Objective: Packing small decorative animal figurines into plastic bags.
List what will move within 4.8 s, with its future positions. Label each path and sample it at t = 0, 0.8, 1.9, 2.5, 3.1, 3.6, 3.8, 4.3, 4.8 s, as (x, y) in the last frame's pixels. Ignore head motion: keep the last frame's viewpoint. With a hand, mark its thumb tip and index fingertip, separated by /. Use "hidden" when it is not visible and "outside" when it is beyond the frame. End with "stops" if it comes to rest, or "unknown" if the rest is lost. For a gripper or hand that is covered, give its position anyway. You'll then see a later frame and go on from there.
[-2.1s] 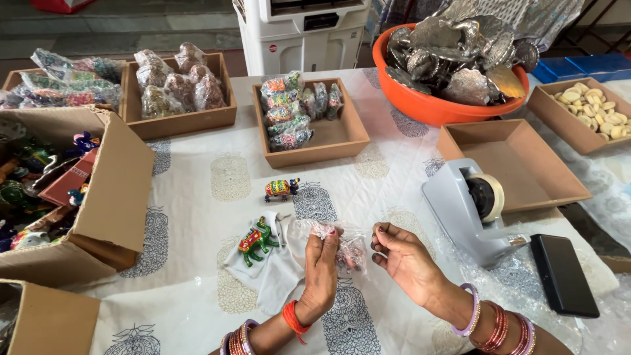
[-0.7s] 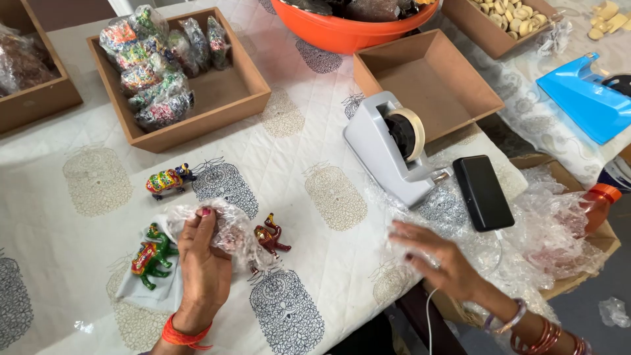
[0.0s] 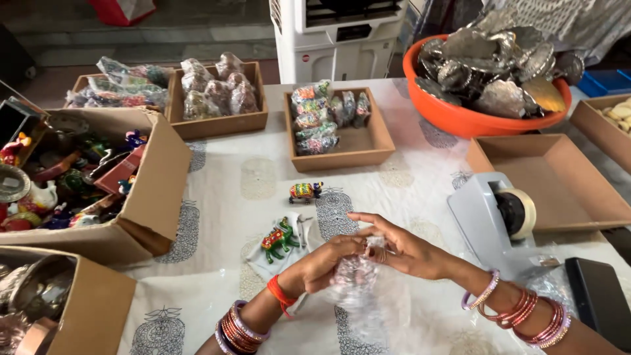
maroon painted elephant figurine: (361, 263) (361, 263) (361, 263) (361, 263) (361, 263) (367, 258) (365, 257) (366, 257) (364, 240)
clear bubble wrap bag: (363, 286) (380, 260) (367, 246) (371, 263) (366, 260) (376, 260) (377, 261) (381, 255) (382, 248)
left hand: (362, 246)/(367, 255) (363, 245)/(361, 242) (330, 208)/(334, 212) (338, 222)/(330, 212) (342, 222)/(336, 209) (370, 264)/(351, 250) (371, 267)/(353, 247) (371, 263)/(354, 249) (366, 259)/(362, 218)
right hand: (364, 263)/(348, 215) (395, 235)/(392, 226) (412, 207)/(393, 232) (392, 221)/(389, 236) (385, 238)/(381, 239) (393, 240)/(385, 236) (402, 238)/(392, 235) (407, 235)/(397, 231) (408, 224)/(397, 219)

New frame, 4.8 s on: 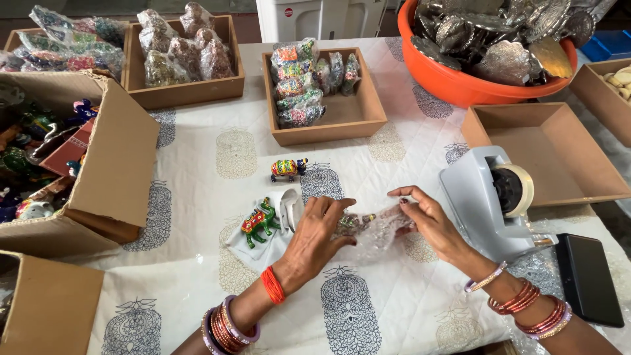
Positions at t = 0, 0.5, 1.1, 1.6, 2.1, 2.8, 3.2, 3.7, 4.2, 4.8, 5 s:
maroon painted elephant figurine: (353, 224) (350, 234) (345, 237) (347, 233) (343, 222) (332, 215) (335, 211) (326, 207) (325, 214) (322, 212) (327, 216)
clear bubble wrap bag: (372, 234) (379, 244) (358, 252) (358, 251) (359, 227) (342, 192) (343, 190) (326, 203) (327, 205) (324, 202) (328, 208)
left hand: (355, 247)/(351, 203) (343, 254)/(350, 219) (325, 247)/(329, 224) (346, 227)/(347, 198) (347, 242)/(347, 217) (332, 207)/(340, 203) (328, 208)/(340, 207) (329, 208)/(338, 195) (329, 210)/(336, 200) (330, 208)/(321, 192) (328, 205)/(327, 194)
right hand: (401, 206)/(388, 200) (408, 199)/(389, 199) (364, 247)/(359, 227) (364, 239)/(358, 226) (360, 260)/(361, 199) (352, 223)/(354, 218) (355, 218)/(357, 211) (357, 224)/(362, 195) (351, 218)/(349, 212) (352, 213)/(350, 203) (367, 200)/(362, 195)

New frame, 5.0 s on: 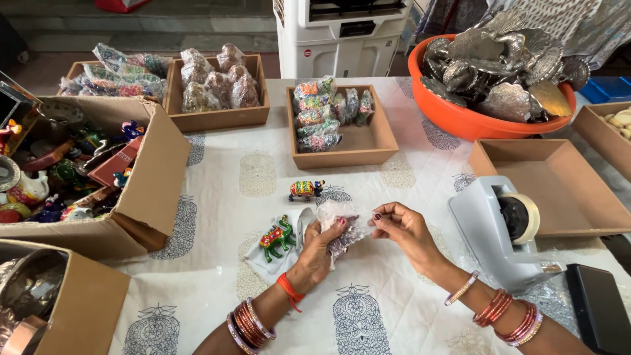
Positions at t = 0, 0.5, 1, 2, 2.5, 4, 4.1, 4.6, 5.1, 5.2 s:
maroon painted elephant figurine: (343, 232) (348, 237) (348, 239) (346, 233) (349, 231) (358, 245) (361, 248) (359, 228) (371, 215) (371, 218)
clear bubble wrap bag: (344, 226) (348, 229) (349, 231) (346, 223) (348, 223) (356, 240) (361, 241) (375, 218) (382, 212) (378, 216)
left hand: (344, 222)/(343, 213) (344, 223)/(351, 218) (352, 229)/(363, 226) (335, 214)/(349, 217) (345, 221)/(349, 221) (356, 238)/(359, 219) (361, 240)/(363, 219) (365, 244)/(359, 219) (363, 252)/(361, 217) (358, 244)/(359, 224)
right hand: (380, 219)/(375, 215) (368, 229)/(364, 221) (368, 233)/(362, 214) (363, 246)/(359, 246) (355, 254)/(346, 236) (387, 243)/(376, 233) (375, 242)/(370, 214) (408, 203)/(404, 205) (414, 197)/(410, 201) (419, 199)/(422, 192)

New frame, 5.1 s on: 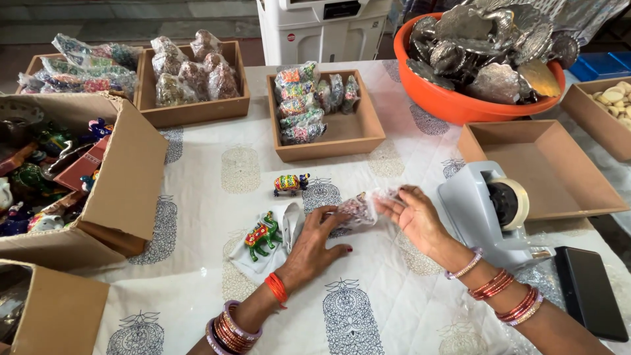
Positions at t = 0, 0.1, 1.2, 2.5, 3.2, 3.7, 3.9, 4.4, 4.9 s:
maroon painted elephant figurine: (355, 211) (355, 214) (350, 233) (347, 228) (349, 225) (358, 244) stops
clear bubble wrap bag: (367, 207) (362, 212) (369, 238) (359, 242) (360, 261) (366, 262) (366, 262) (365, 264) (371, 261)
left hand: (348, 251)/(344, 214) (343, 242)/(343, 221) (332, 229)/(336, 212) (345, 245)/(348, 216) (341, 228)/(336, 215) (356, 258)/(348, 249) (356, 258)/(351, 252) (343, 244)/(331, 238) (334, 243)/(330, 225)
right hand: (400, 189)/(396, 194) (404, 192)/(407, 184) (376, 216)/(369, 208) (368, 255)/(366, 242) (372, 296)/(354, 284) (373, 293)/(356, 283) (374, 293)/(356, 283) (373, 310)/(365, 284) (400, 252)/(401, 253)

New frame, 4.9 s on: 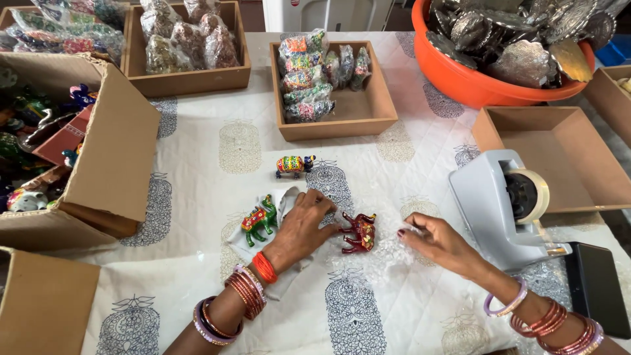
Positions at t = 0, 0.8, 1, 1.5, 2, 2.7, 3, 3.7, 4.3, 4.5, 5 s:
maroon painted elephant figurine: (359, 233) (353, 227) (355, 227) (355, 232) (358, 224) (362, 200) (363, 192) (355, 211) (339, 197) (332, 197) (331, 197)
clear bubble wrap bag: (373, 248) (354, 226) (350, 223) (355, 232) (356, 224) (363, 206) (362, 197) (359, 217) (339, 198) (332, 197) (331, 197)
left hand: (335, 228)/(332, 210) (343, 231)/(343, 220) (327, 209)/(338, 200) (350, 224)/(336, 201) (346, 236)/(339, 194) (350, 209)/(345, 208) (328, 192)/(340, 182) (351, 214)/(355, 199) (339, 202)/(341, 188) stops
right hand: (402, 241)/(404, 242) (347, 258)/(349, 234) (339, 275)/(340, 243) (364, 250)/(362, 224) (361, 244)/(372, 223) (369, 218)/(371, 185) (372, 208)/(374, 181) (372, 198)/(354, 162) (370, 201)/(351, 195) (368, 208)/(344, 198) (357, 214)/(344, 206)

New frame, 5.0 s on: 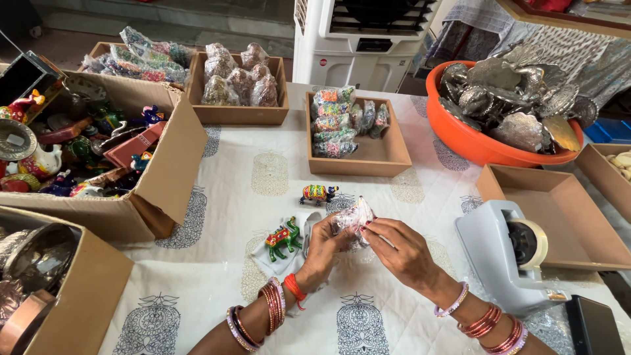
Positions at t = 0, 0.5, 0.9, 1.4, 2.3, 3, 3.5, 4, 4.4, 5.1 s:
maroon painted elephant figurine: (353, 223) (345, 220) (346, 223) (354, 232) (358, 231) (364, 235) (362, 221) (358, 222) (358, 228) (358, 235)
clear bubble wrap bag: (353, 223) (345, 220) (350, 228) (354, 234) (359, 235) (362, 237) (361, 221) (358, 222) (358, 229) (358, 237)
left hand: (354, 228)/(357, 219) (351, 224)/(352, 219) (340, 211)/(344, 209) (352, 224)/(357, 220) (360, 236)/(357, 227) (377, 252)/(366, 234) (373, 245)/(338, 199) (365, 234)/(364, 222) (366, 239)/(359, 225) (365, 248)/(362, 231)
right hand: (375, 240)/(365, 230) (366, 253)/(359, 235) (406, 238)/(390, 227) (381, 253)/(369, 245) (370, 237)/(366, 205) (376, 240)/(377, 227) (389, 224)/(395, 215) (384, 231)/(389, 225) (469, 214)/(465, 208) (572, 281)/(571, 282)

